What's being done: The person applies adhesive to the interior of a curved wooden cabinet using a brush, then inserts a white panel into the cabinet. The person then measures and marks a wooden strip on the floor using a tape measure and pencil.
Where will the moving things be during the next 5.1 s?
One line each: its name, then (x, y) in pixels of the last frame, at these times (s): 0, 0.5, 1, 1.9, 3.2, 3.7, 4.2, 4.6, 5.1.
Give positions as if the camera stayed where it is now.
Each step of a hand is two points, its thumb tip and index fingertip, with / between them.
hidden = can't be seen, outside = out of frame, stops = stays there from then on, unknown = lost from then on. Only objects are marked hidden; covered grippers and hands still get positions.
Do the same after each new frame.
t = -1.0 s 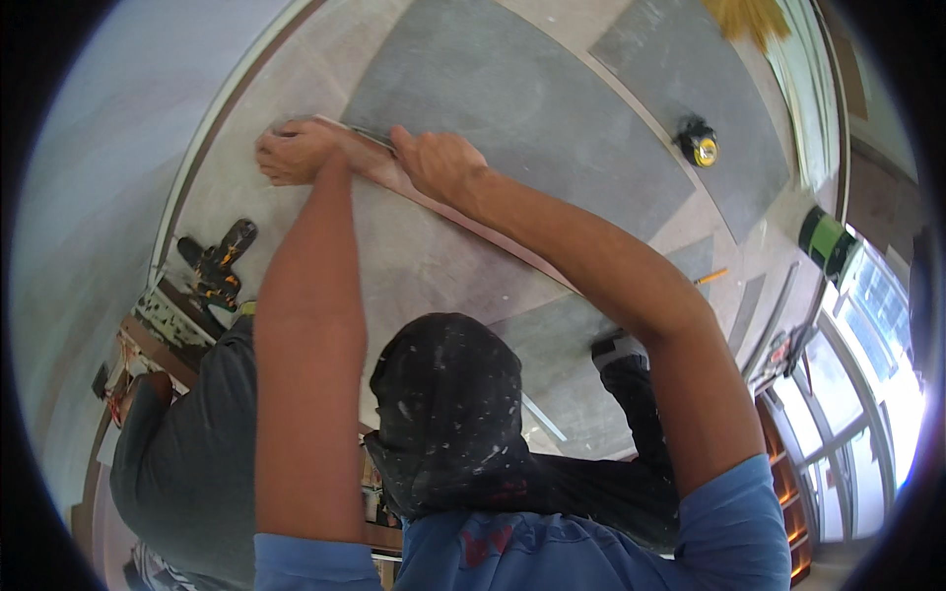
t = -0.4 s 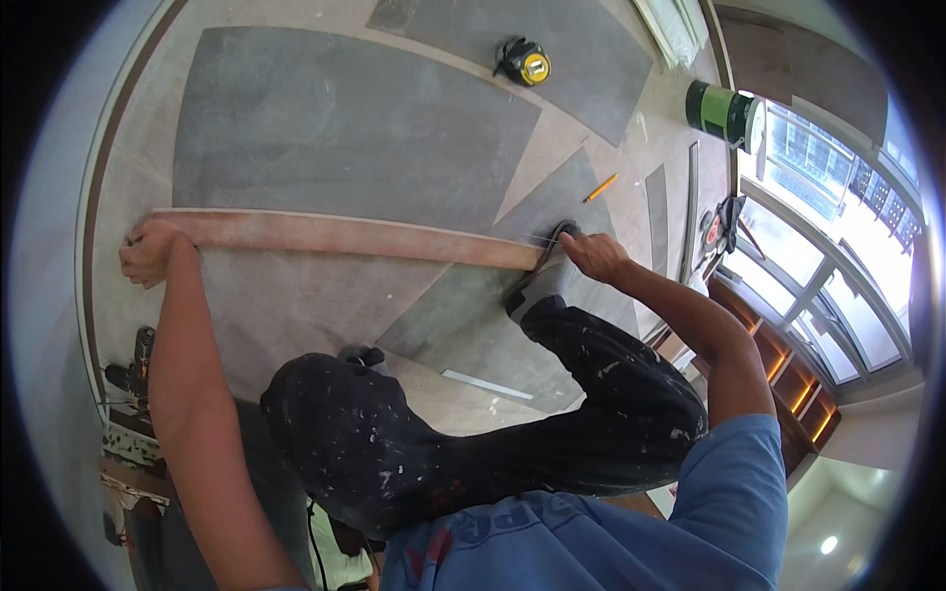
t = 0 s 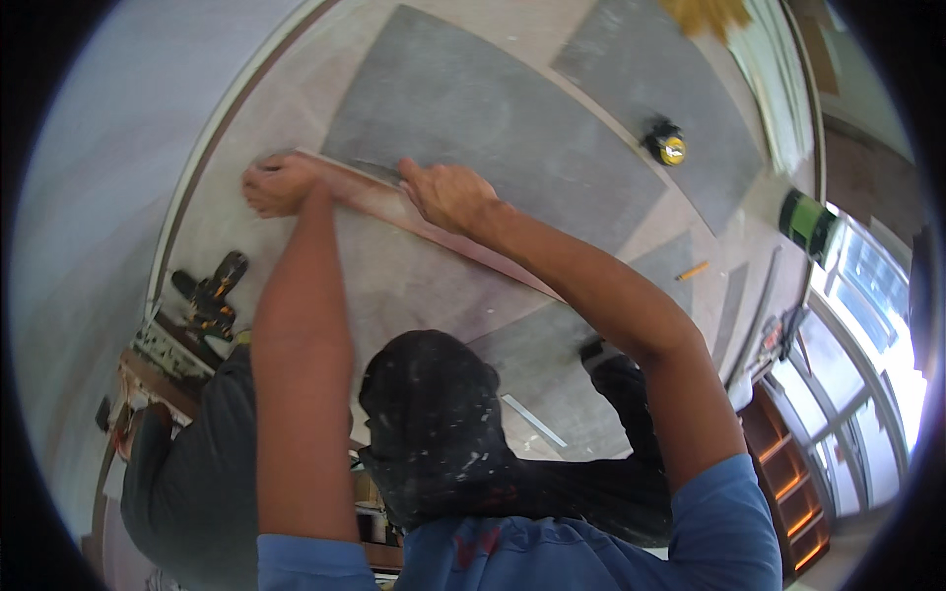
long wooden strip: (417, 220) (427, 225) (459, 239) (459, 239) (426, 226) (452, 240) (455, 243) (461, 242) (467, 242)
utility knife: (386, 168) (486, 230) (592, 255) (598, 289) (532, 254) (572, 276) (596, 290) (600, 293) (604, 297)
right hand: (409, 191)/(420, 180) (508, 248)/(512, 236) (600, 272)/(606, 262) (614, 308)/(617, 297) (552, 272)/(553, 261) (592, 298)/(594, 285) (613, 307)/(614, 296) (615, 308)/(618, 299) (616, 312)/(620, 304)

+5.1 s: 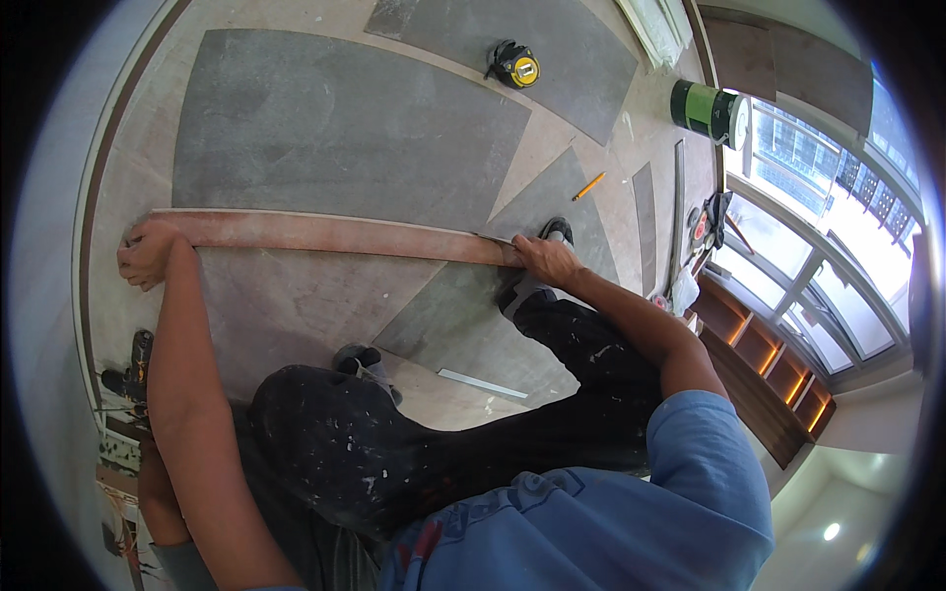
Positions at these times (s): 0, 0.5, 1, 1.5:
utility knife: (503, 242) (494, 238) (499, 240) (543, 234)
right hand: (520, 254)/(522, 244) (514, 251)/(515, 240) (521, 253)/(520, 244) (559, 248)/(561, 239)

